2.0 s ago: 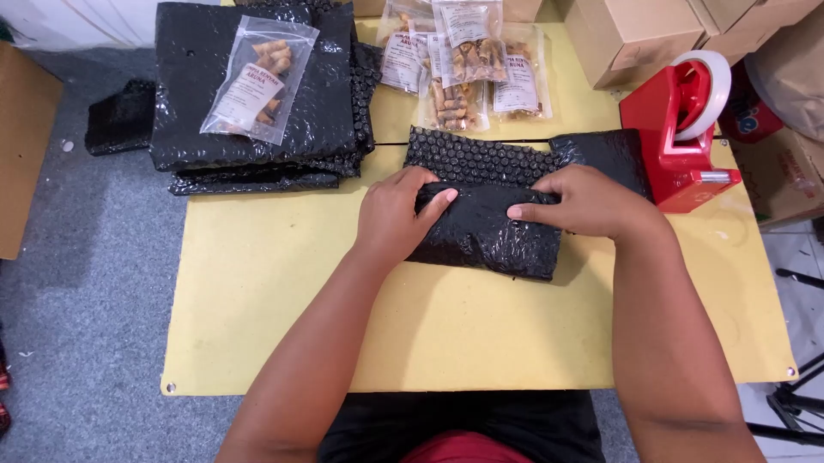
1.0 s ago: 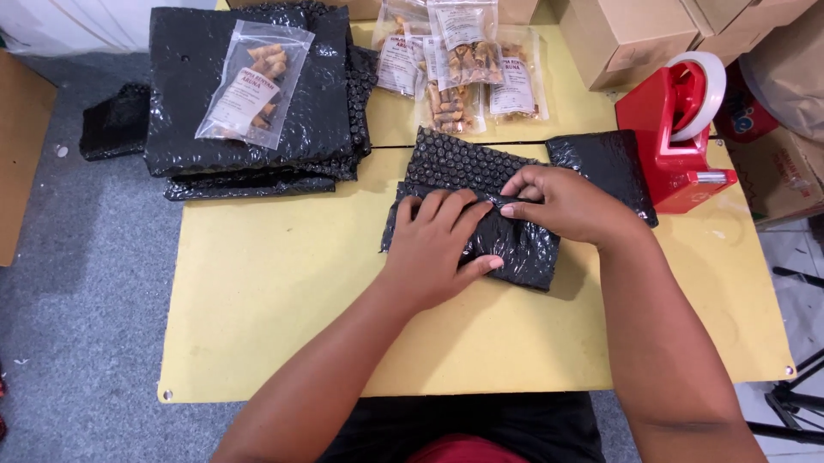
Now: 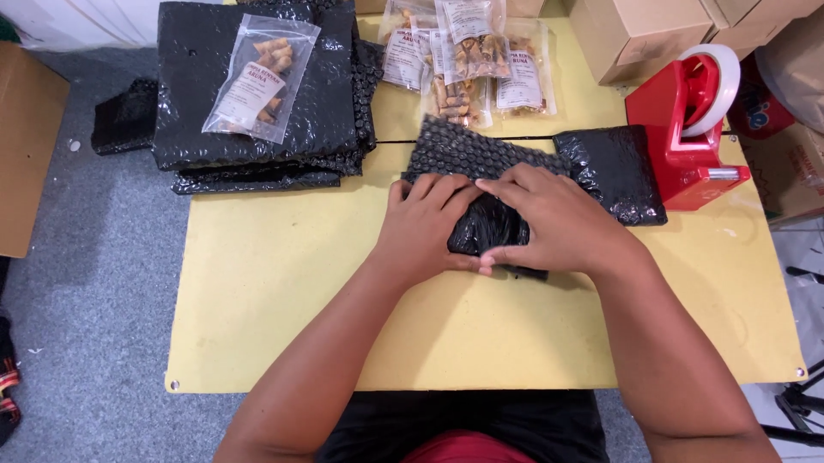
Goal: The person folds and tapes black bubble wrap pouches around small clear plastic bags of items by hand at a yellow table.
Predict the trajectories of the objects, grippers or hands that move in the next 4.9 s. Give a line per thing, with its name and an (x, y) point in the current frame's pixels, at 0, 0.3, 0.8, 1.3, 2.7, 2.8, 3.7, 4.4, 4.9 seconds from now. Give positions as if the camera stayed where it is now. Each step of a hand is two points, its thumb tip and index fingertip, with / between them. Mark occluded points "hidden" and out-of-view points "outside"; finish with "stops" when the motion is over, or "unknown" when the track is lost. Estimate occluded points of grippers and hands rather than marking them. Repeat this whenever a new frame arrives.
black bubble wrap pouch: (483, 199) (465, 196) (471, 195) (472, 197) (474, 219) stops
left hand: (485, 271)/(479, 189) (485, 266)/(465, 185) (488, 253)/(467, 187) (483, 255)/(469, 185) (476, 254)/(471, 204) (468, 259)/(450, 196) (457, 257)/(468, 210) (457, 214)/(457, 198) (456, 205)/(450, 189)
right hand: (481, 264)/(485, 189) (497, 255)/(481, 193) (536, 164)/(530, 146) (545, 177)/(544, 169) (496, 204)/(494, 197) (498, 207)/(497, 200) (525, 161)/(522, 158) (505, 204)/(504, 172) (502, 214)/(503, 193)

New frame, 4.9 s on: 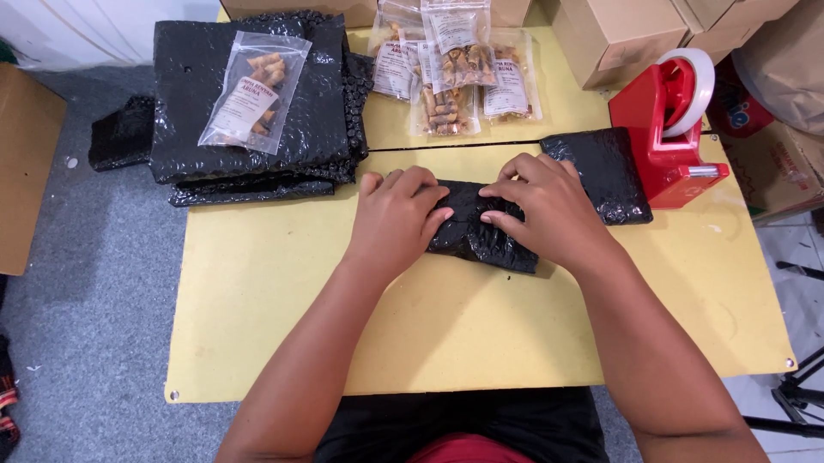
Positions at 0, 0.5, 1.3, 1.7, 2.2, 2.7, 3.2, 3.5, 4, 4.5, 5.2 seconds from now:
black bubble wrap pouch: (466, 223) (458, 220) (449, 223) (452, 221) (464, 218) (459, 221) (462, 220) (463, 220) (461, 226) (456, 229) (461, 234)
left hand: (446, 210)/(440, 195) (440, 193)/(434, 180) (399, 205)/(398, 183) (433, 209)/(431, 172) (454, 214)/(452, 195) (451, 216)/(448, 198) (452, 216)/(450, 194) (452, 214)/(447, 197) (449, 215)/(441, 199) (436, 210)/(434, 203) (445, 210)/(423, 192)
right hand: (491, 218)/(491, 197) (482, 194)/(485, 186) (479, 186)/(483, 182) (478, 185)/(482, 184) (506, 192)/(505, 175) (514, 193)/(512, 175) (528, 193)/(524, 181) (520, 197)/(523, 183) (491, 211)/(492, 210) (461, 258)/(465, 203) (458, 217)/(462, 196)

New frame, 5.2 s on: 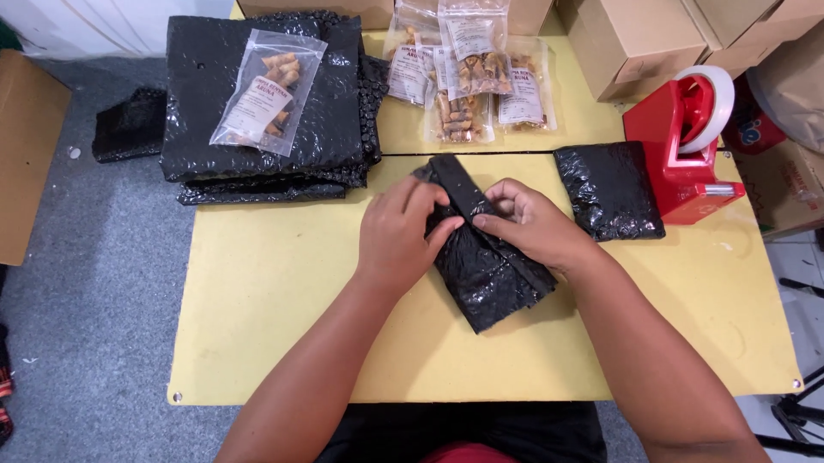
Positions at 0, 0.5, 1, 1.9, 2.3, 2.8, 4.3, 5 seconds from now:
black bubble wrap pouch: (476, 244) (478, 184) (471, 180) (460, 179) (472, 188) (456, 227) (459, 217) (472, 223)
left hand: (462, 220)/(441, 201) (489, 176)/(477, 168) (490, 172)/(476, 169) (479, 159)/(467, 165) (489, 184)/(481, 190) (422, 211)/(425, 191) (436, 180)/(441, 174) (460, 230)/(451, 198)
right hand: (473, 226)/(478, 206) (500, 175)/(509, 141) (493, 176)/(505, 172) (485, 175)/(489, 180) (498, 176)/(500, 176) (463, 203)/(473, 210) (486, 199)/(483, 192) (518, 206)/(516, 206)

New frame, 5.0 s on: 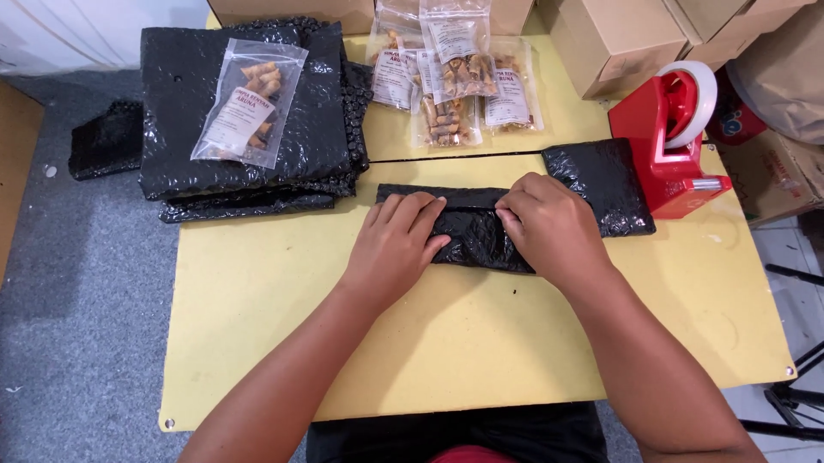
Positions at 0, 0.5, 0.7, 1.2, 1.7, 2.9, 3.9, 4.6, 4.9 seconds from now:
left hand: (449, 236)/(439, 204) (453, 235)/(451, 209) (445, 228)/(442, 199) (409, 198)/(413, 188) (417, 225)/(432, 198) (465, 257)/(462, 206) (479, 249)/(464, 216) (480, 255)/(463, 212) (431, 204)/(436, 189)
right hand: (506, 208)/(504, 208) (483, 234)/(487, 204) (490, 230)/(493, 199) (494, 230)/(493, 202) (493, 228)/(492, 200) (527, 204)/(529, 199) (472, 205)/(475, 201) stops

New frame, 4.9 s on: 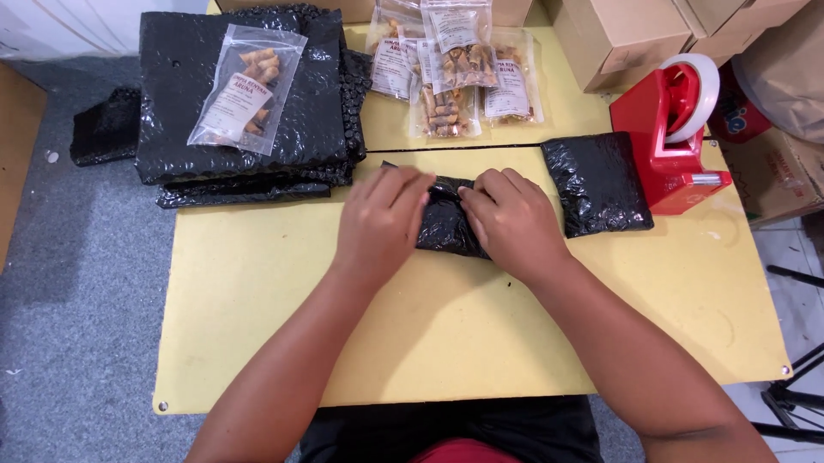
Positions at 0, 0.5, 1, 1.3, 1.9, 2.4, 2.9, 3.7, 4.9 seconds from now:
black bubble wrap pouch: (452, 216) (447, 217) (445, 219) (444, 220) (448, 221) (458, 222) (461, 219) (463, 204) (461, 205)
left hand: (425, 192)/(431, 178) (405, 181)/(405, 179) (402, 174)/(394, 189) (399, 204)/(406, 199) (410, 218)/(423, 195) (453, 259)/(451, 209) (456, 256)/(456, 202) (452, 240)/(452, 190) (452, 241)/(452, 191)
right hand: (466, 195)/(470, 196) (465, 198)/(469, 196) (468, 200)/(475, 205) (470, 199)/(473, 206) (468, 200)/(474, 207) (482, 201)/(481, 204) (703, 127)/(686, 123) (710, 162)/(707, 158) (723, 187)/(714, 187)

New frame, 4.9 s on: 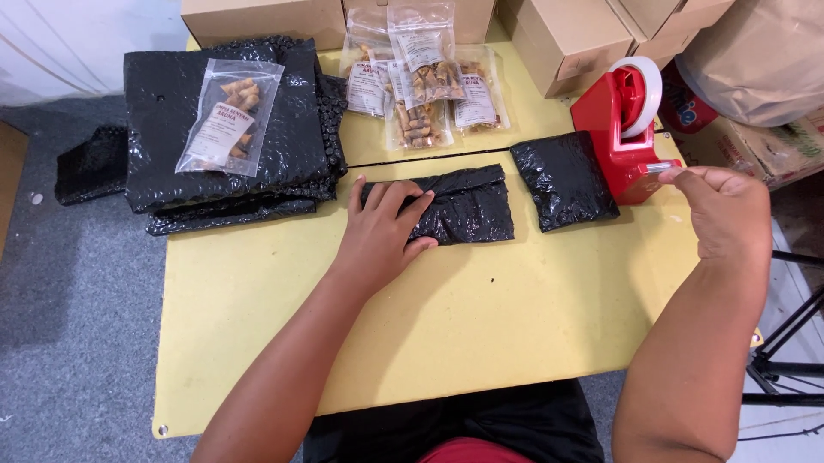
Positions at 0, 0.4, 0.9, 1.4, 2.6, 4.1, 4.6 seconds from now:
strip of clear tape: hidden hidden (656, 175) (610, 194) (440, 186) (441, 197) (438, 195)
right hand: (673, 172)/(666, 173) (678, 177)/(666, 179) (670, 181)/(656, 178) (620, 189)/(608, 193) (473, 155)/(420, 145) (467, 175)/(433, 150) (456, 189)/(421, 195)

